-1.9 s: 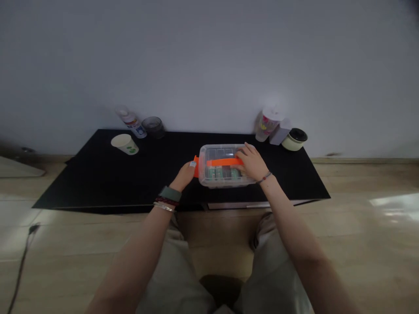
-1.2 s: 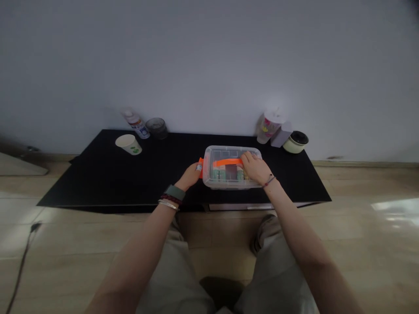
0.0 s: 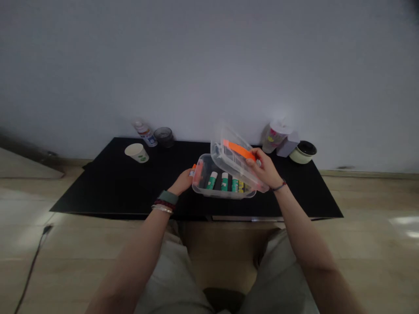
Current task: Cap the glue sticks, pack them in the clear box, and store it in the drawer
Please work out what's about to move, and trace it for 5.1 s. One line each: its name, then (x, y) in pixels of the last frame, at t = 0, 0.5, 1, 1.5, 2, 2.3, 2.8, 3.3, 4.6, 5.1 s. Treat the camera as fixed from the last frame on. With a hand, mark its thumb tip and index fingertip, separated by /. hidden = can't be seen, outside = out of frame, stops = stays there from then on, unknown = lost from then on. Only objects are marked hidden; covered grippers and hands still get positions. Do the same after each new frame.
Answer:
clear plastic box with orange latches: (224, 177) (209, 168) (205, 166) (199, 164) stops
clear lid with orange handle: (238, 155) (279, 158) (277, 182) stops
green glue stick: (235, 185) (222, 171) (215, 166) (213, 164) (210, 163) (208, 162) (231, 196) (228, 234) (235, 175) (228, 179)
green glue stick: (225, 183) (215, 172) (209, 167) (205, 168) (205, 168) (205, 168) (205, 168) (205, 168) (205, 168) (207, 159)
green glue stick: (211, 181) (200, 176) (195, 176) (191, 175) stops
yellow glue stick: (241, 187) (227, 170) (221, 164) hidden hidden hidden (217, 162) stops
white glue stick cap: (235, 177) (220, 164) (212, 161) (210, 159) (208, 158) (207, 156) (240, 183) hidden (257, 179) (257, 179)
white glue stick cap: (225, 175) (214, 166) (207, 163) (201, 165) (201, 165) (201, 165) (201, 165) (201, 165) (201, 165) (203, 152)
white glue stick cap: (214, 174) (200, 171) (192, 171) stops
yellow glue stick cap: (241, 183) (226, 166) (219, 160) hidden hidden hidden (214, 159) stops
left hand: (202, 176)/(201, 176) (183, 172)/(187, 176) (177, 173)/(168, 163) (209, 187)/(215, 174) (201, 188)/(213, 176) (201, 186)/(211, 175) (229, 193)/(235, 192) (233, 215)/(234, 240) (233, 180)/(230, 175) (238, 202)/(239, 196)
right hand: (245, 160)/(245, 158) (278, 158)/(277, 162) (271, 176)/(272, 171) (209, 165)/(208, 161) (209, 174)/(206, 161) (210, 163)/(207, 152) (233, 185)/(241, 183) unknown

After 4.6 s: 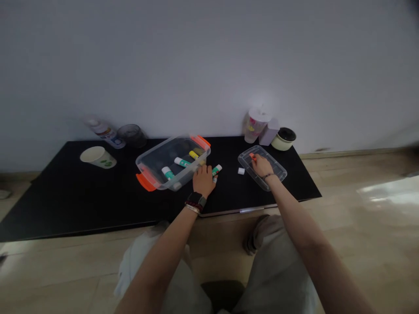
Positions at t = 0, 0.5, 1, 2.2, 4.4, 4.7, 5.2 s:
green glue stick: (183, 163) (184, 155) (184, 146) (224, 212) (240, 172) stops
green glue stick: (169, 175) (169, 175) (169, 175) (169, 175) (200, 152) (218, 199) (222, 209)
white glue stick cap: (177, 160) (178, 147) (179, 134) (258, 169) hidden (209, 161) (209, 161)
white glue stick cap: (166, 170) (166, 170) (166, 170) (166, 170) (204, 135) (225, 180) (252, 171)
left hand: (216, 175)/(212, 171) (221, 198)/(223, 191) (210, 197)/(210, 186) (228, 212)/(224, 221) (204, 187)/(200, 176) (215, 191)/(221, 194) (226, 202)/(227, 216)

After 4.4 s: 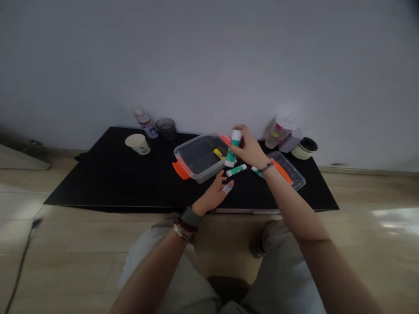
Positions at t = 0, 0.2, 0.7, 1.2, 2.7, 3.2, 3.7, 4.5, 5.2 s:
green glue stick: (232, 150) (243, 194) (247, 205) (255, 227) (260, 190) stops
yellow glue stick: (220, 155) (220, 155) (220, 155) (220, 155) (220, 155) (227, 169) (240, 195) (256, 210) (241, 176)
white glue stick cap: (236, 135) (249, 179) (275, 174) (305, 169) hidden hidden (256, 175) stops
yellow glue stick cap: (217, 152) (217, 152) (217, 152) (217, 152) (217, 152) (229, 164) (248, 184) (246, 176) (245, 170)
left hand: (232, 182)/(227, 172) (243, 187)/(246, 191) (254, 198)/(251, 211) (257, 214)/(256, 236) (229, 200)/(230, 198) (221, 193)/(220, 185) (240, 189)/(243, 200) (254, 202)/(253, 224) (237, 181)/(233, 178)
right hand: (228, 149)/(229, 137) (242, 177)/(246, 177) (248, 187)/(252, 194) (280, 171)/(281, 180) (228, 140)/(225, 139) unknown

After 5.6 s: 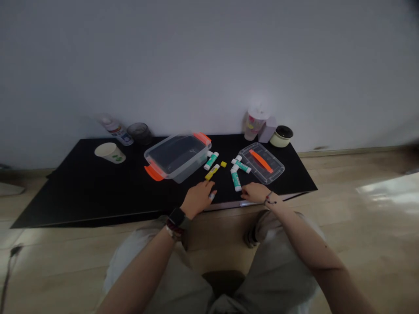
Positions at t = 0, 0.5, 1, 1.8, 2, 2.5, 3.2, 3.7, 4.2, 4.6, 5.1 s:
green glue stick: (236, 180) (236, 180) (236, 180) (236, 180) (236, 180) (237, 182) (214, 186) (213, 185) (216, 187) (218, 190) (219, 196)
white glue stick cap: (234, 168) (234, 168) (234, 168) (234, 168) (234, 168) (234, 168) (234, 168) (234, 169) (229, 176) (226, 183) hidden
left hand: (215, 192)/(216, 187) (197, 183)/(194, 202) (184, 153)/(192, 172) (193, 156)/(198, 174) (193, 155)/(197, 173) (223, 197)/(216, 204) (220, 181)/(220, 185) (221, 182)/(217, 187) (223, 189)/(220, 186) (223, 190)/(224, 196) (223, 189)/(224, 200)
right hand: (242, 196)/(244, 196) (243, 184)/(242, 206) (242, 152)/(240, 172) (246, 153)/(243, 172) (244, 153)/(242, 172) (232, 180)/(243, 184) (220, 183)/(222, 190) (236, 171)/(233, 168) (228, 183)/(227, 175) (226, 187)/(221, 178) (221, 182)/(226, 187)

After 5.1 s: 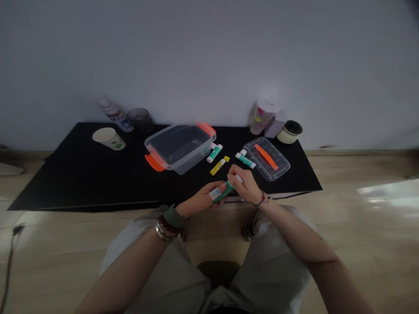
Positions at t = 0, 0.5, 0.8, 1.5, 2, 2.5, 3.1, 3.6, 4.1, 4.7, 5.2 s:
green glue stick: (224, 191) (221, 185) (221, 186) (223, 189) (223, 187) (222, 187) (199, 156) (180, 150) (178, 160) (175, 158) (175, 162)
white glue stick cap: hidden hidden hidden hidden hidden hidden (202, 148) (180, 145) hidden hidden (170, 156)
left hand: (229, 185)/(228, 196) (224, 185)/(222, 187) (225, 186)/(220, 190) (226, 182)/(226, 194) (227, 186)/(224, 189) (224, 189)/(221, 187) (206, 161)/(194, 137) (182, 155)/(181, 142) (187, 159)/(177, 150) (182, 148)/(182, 145) (214, 178)/(215, 179)
right hand: (227, 176)/(232, 182) (226, 170)/(229, 178) (225, 170)/(227, 181) (226, 176)/(229, 181) (226, 174)/(227, 180) (225, 174)/(226, 180) (221, 179)/(219, 161) (214, 188)/(210, 172) (215, 188)/(212, 176) (218, 184)/(217, 177) (248, 160)/(249, 157)

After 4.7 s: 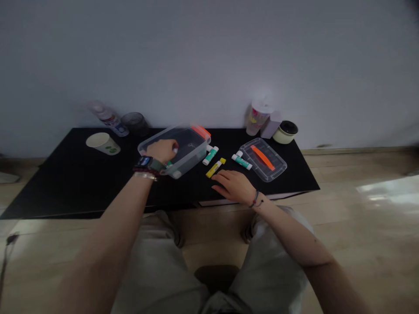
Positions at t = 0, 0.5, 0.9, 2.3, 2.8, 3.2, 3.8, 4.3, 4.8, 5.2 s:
green glue stick: (242, 162) (239, 161) (240, 161) (208, 177) (211, 179) (210, 187) (212, 188) (213, 183) (213, 186) (210, 190)
white glue stick cap: (240, 154) (240, 154) (240, 154) (237, 158) (224, 168) (218, 178) stops
left hand: (177, 151)/(177, 149) (209, 181)/(210, 182) (207, 182)/(210, 182) (216, 178)/(214, 175) (217, 179)/(216, 183) (216, 182)/(215, 189) (220, 186)/(219, 193) (218, 186)/(216, 180) (220, 186)/(220, 189) (218, 184)/(219, 191)
right hand: (213, 187)/(212, 180) (244, 162)/(245, 159) (243, 170)/(245, 164) (238, 162)/(237, 157) (225, 174)/(222, 164) (220, 179)/(218, 173) (219, 170)/(223, 178) (219, 166)/(218, 174) (216, 171)/(220, 180) (214, 174)/(218, 181)

